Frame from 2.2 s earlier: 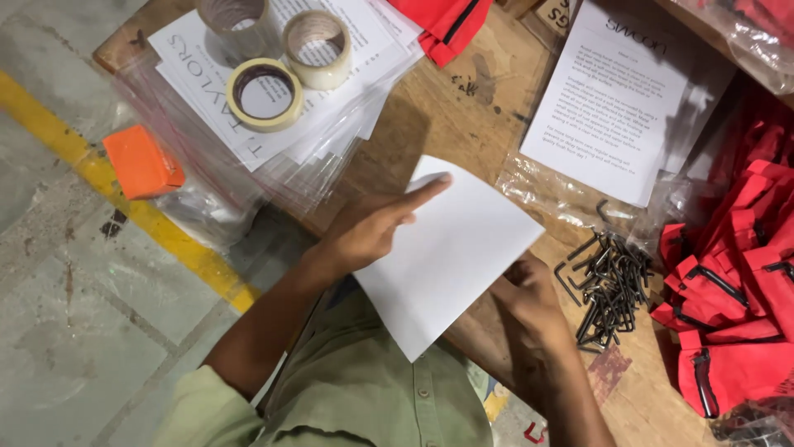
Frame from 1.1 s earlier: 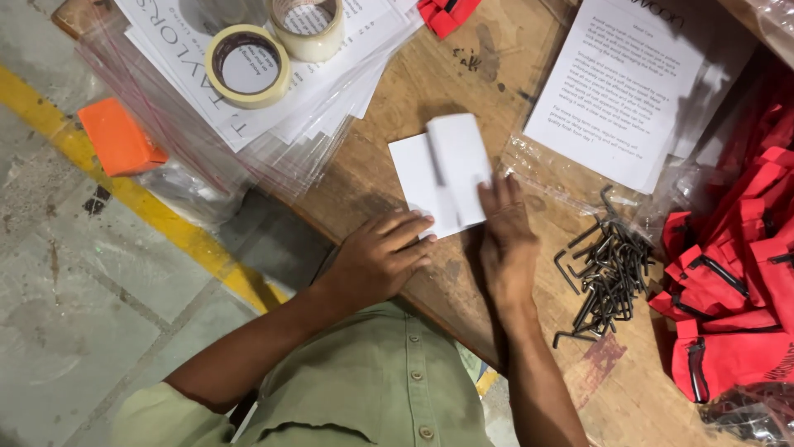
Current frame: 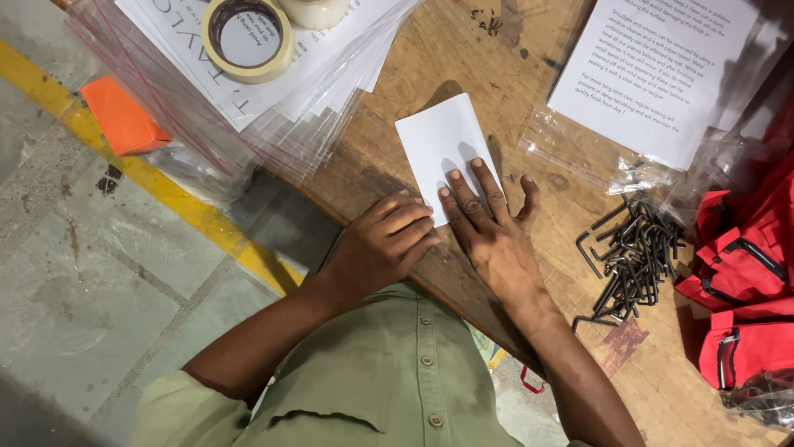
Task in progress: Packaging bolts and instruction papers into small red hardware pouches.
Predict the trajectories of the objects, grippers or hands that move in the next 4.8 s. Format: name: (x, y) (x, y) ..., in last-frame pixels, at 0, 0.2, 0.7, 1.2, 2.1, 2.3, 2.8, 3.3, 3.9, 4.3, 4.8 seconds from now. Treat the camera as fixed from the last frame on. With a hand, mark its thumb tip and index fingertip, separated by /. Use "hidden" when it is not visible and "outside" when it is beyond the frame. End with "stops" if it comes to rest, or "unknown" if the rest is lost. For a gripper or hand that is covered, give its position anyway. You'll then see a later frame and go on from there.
folded white instruction paper: (449, 156) (448, 157) (455, 148) (458, 148) (457, 163) (461, 159) (457, 158) (475, 182) (421, 111) (413, 116) (491, 221)
red hardware pouch: hidden hidden hidden hidden hidden hidden outside outside outside (469, 155) (434, 108)
left hand: (434, 240)/(431, 223) (435, 240)/(432, 225) (469, 219)/(455, 212) (455, 223)/(458, 208) (461, 175)/(441, 153) (463, 175)/(442, 150) (462, 175)/(434, 149) (473, 164)/(493, 158) (414, 111)/(408, 109) (373, 111)/(369, 91) (482, 185)/(488, 149)
right hand: (453, 227)/(444, 192) (457, 224)/(445, 190) (502, 206)/(524, 164) (492, 233)/(503, 202) (479, 168)/(495, 115) (491, 178)/(502, 121) (482, 194)/(508, 174) (517, 206)/(526, 196) outside (491, 204)/(502, 165) (528, 240)/(551, 191)

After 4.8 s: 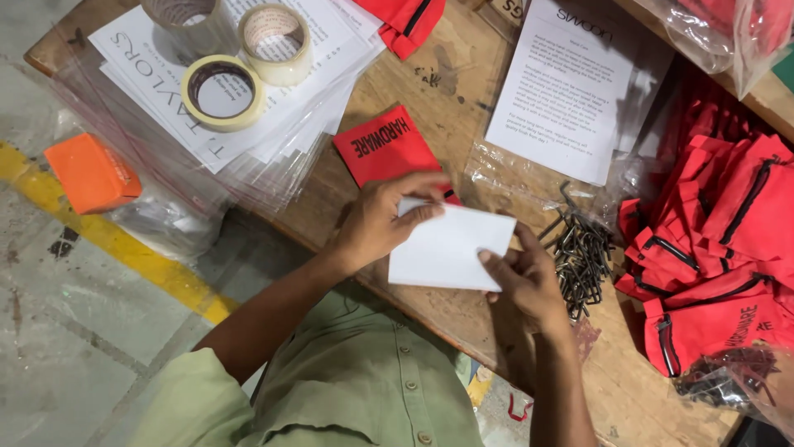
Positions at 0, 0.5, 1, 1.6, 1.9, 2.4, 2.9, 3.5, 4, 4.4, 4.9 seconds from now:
folded white instruction paper: (452, 247) (458, 247) (469, 235) (475, 228) (475, 228) (479, 240) (466, 234) (457, 235) (473, 227) (474, 239) (458, 231)
red hardware pouch: (391, 151) (394, 166) (403, 179) (400, 175) (400, 177) (402, 172) (393, 182) (401, 177) (429, 175) (436, 195) (421, 194)
left hand: (439, 215)/(441, 183) (405, 211)/(403, 207) (411, 228)/(422, 217) (411, 242)/(418, 219) (408, 237)/(419, 219) (413, 229)/(422, 221) (416, 235)/(434, 196) (436, 220)/(433, 214) (452, 225)/(449, 217) (459, 233)/(458, 225) (448, 228)/(450, 217)
right hand: (486, 261)/(501, 217) (487, 265)/(481, 244) (492, 252)/(483, 239) (431, 260)/(441, 229) (432, 255)/(426, 226) (422, 256)/(422, 232) (466, 236)/(498, 206) (469, 212)/(474, 214) (468, 227)/(461, 220) (457, 248)/(459, 234) (462, 228)/(452, 238)

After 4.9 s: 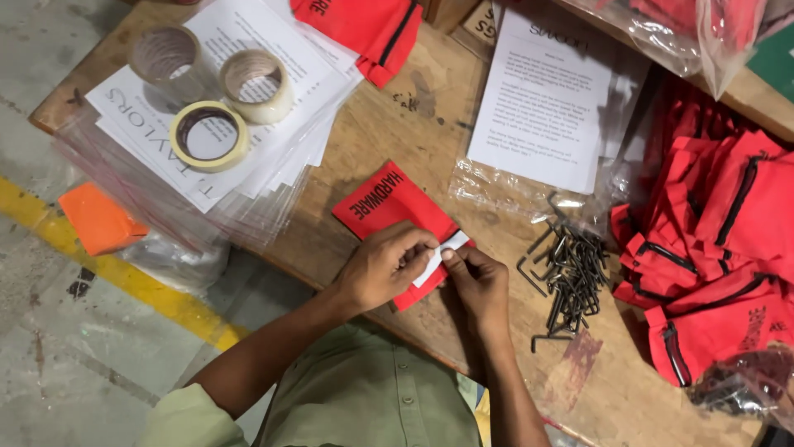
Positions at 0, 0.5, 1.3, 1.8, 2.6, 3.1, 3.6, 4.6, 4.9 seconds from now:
folded white instruction paper: (440, 257) (440, 253) (439, 244) (431, 246) (413, 247) stops
red hardware pouch: (399, 223) (408, 213) (396, 220) (388, 219) (376, 220) (367, 224) (380, 224) (373, 227) (374, 227)
left hand: (431, 255)/(432, 244) (422, 256)/(431, 238) (414, 255)/(417, 237) (411, 270)/(413, 249) (401, 242)/(400, 192) (398, 248)/(410, 213) (414, 267)/(412, 225) (391, 246)/(383, 239) (392, 244)/(385, 238)
right hand: (448, 253)/(440, 263) (427, 263)/(436, 256) (424, 259)/(434, 256) (414, 271)/(420, 262) (397, 260)/(404, 252) (404, 265)/(420, 237) (547, 289)/(550, 281) (423, 267)/(421, 247) (414, 289)/(409, 264)

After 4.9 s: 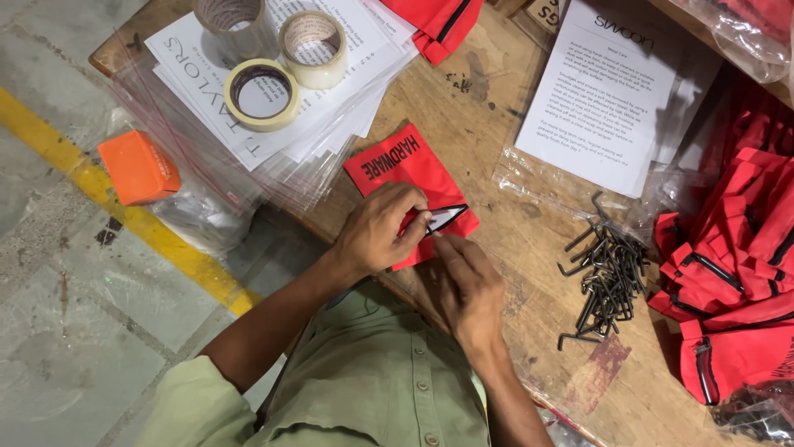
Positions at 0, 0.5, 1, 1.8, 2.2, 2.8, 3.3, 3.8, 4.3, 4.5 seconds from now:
pile of black hex keys: (607, 273) (607, 273) (607, 273) (615, 268) (584, 238) (579, 253) stops
left hand: (426, 216)/(419, 208) (427, 220)/(422, 212) (430, 225)/(431, 215) (478, 240)/(477, 225) (478, 245)/(480, 232) (493, 256)/(497, 248) (518, 258)/(542, 272) (513, 264)/(534, 284) (513, 259)/(546, 273) (513, 259)/(547, 276)
right hand: (442, 264)/(440, 238) (448, 252)/(454, 234) (441, 256)/(450, 239) (614, 279)/(649, 272) (563, 258)/(588, 247) (650, 268)/(658, 258) (597, 277)/(599, 261) (645, 252)/(654, 237) (634, 272)/(638, 264) (631, 261)/(634, 242)

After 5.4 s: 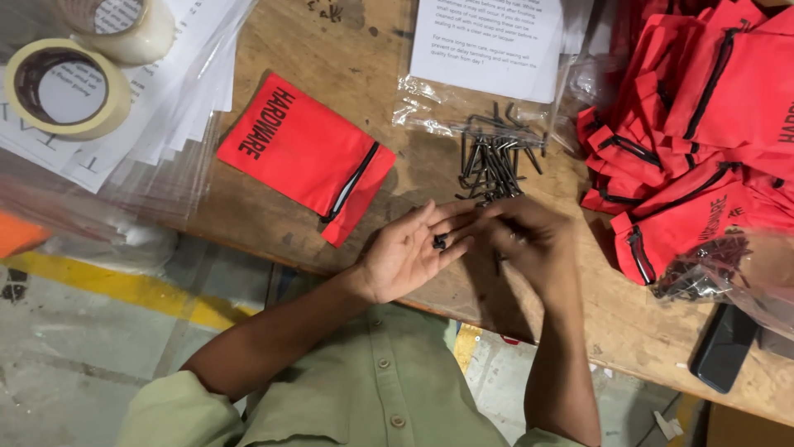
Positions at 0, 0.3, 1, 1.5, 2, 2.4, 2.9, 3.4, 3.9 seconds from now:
pile of black hex keys: (496, 168) (485, 166) (524, 186) (539, 198) stops
few small black bolts: (439, 242) (419, 245) (406, 247) (420, 239) (424, 237) (429, 237) (423, 244) (423, 240) (420, 231)
left hand: (427, 202)/(472, 207) (409, 212)/(446, 218) (394, 216)/(431, 227) (394, 198)/(447, 199) (431, 244)/(455, 204) (436, 247)/(462, 210) (417, 244)/(444, 212) (392, 192)/(452, 199) (387, 182)/(453, 193)
right hand: (492, 219)/(493, 204) (465, 213)/(477, 178) (483, 195)/(493, 155) (576, 247)/(585, 227) (513, 284)/(518, 267) (675, 344)/(685, 333) outside (555, 25)/(547, 16) (595, 108)/(586, 99)

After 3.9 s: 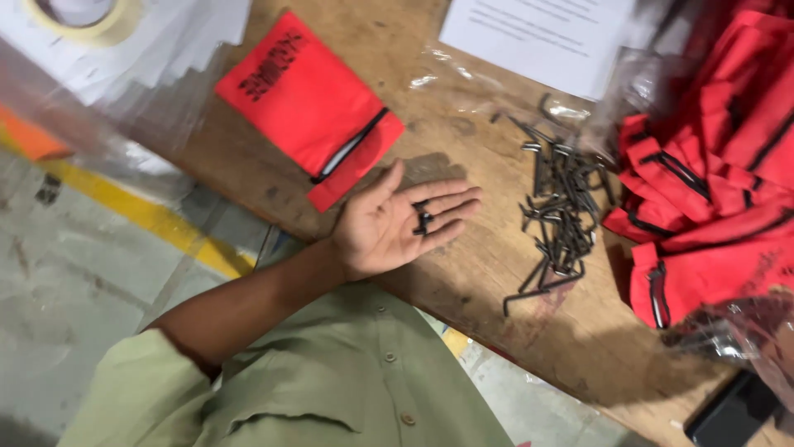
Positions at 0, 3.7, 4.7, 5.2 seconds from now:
few small black bolts: (423, 219) (436, 239) (408, 220) (409, 217)
left hand: (399, 158)/(469, 186) (416, 182)/(480, 212) (404, 191)/(440, 196) (388, 174)/(445, 176)

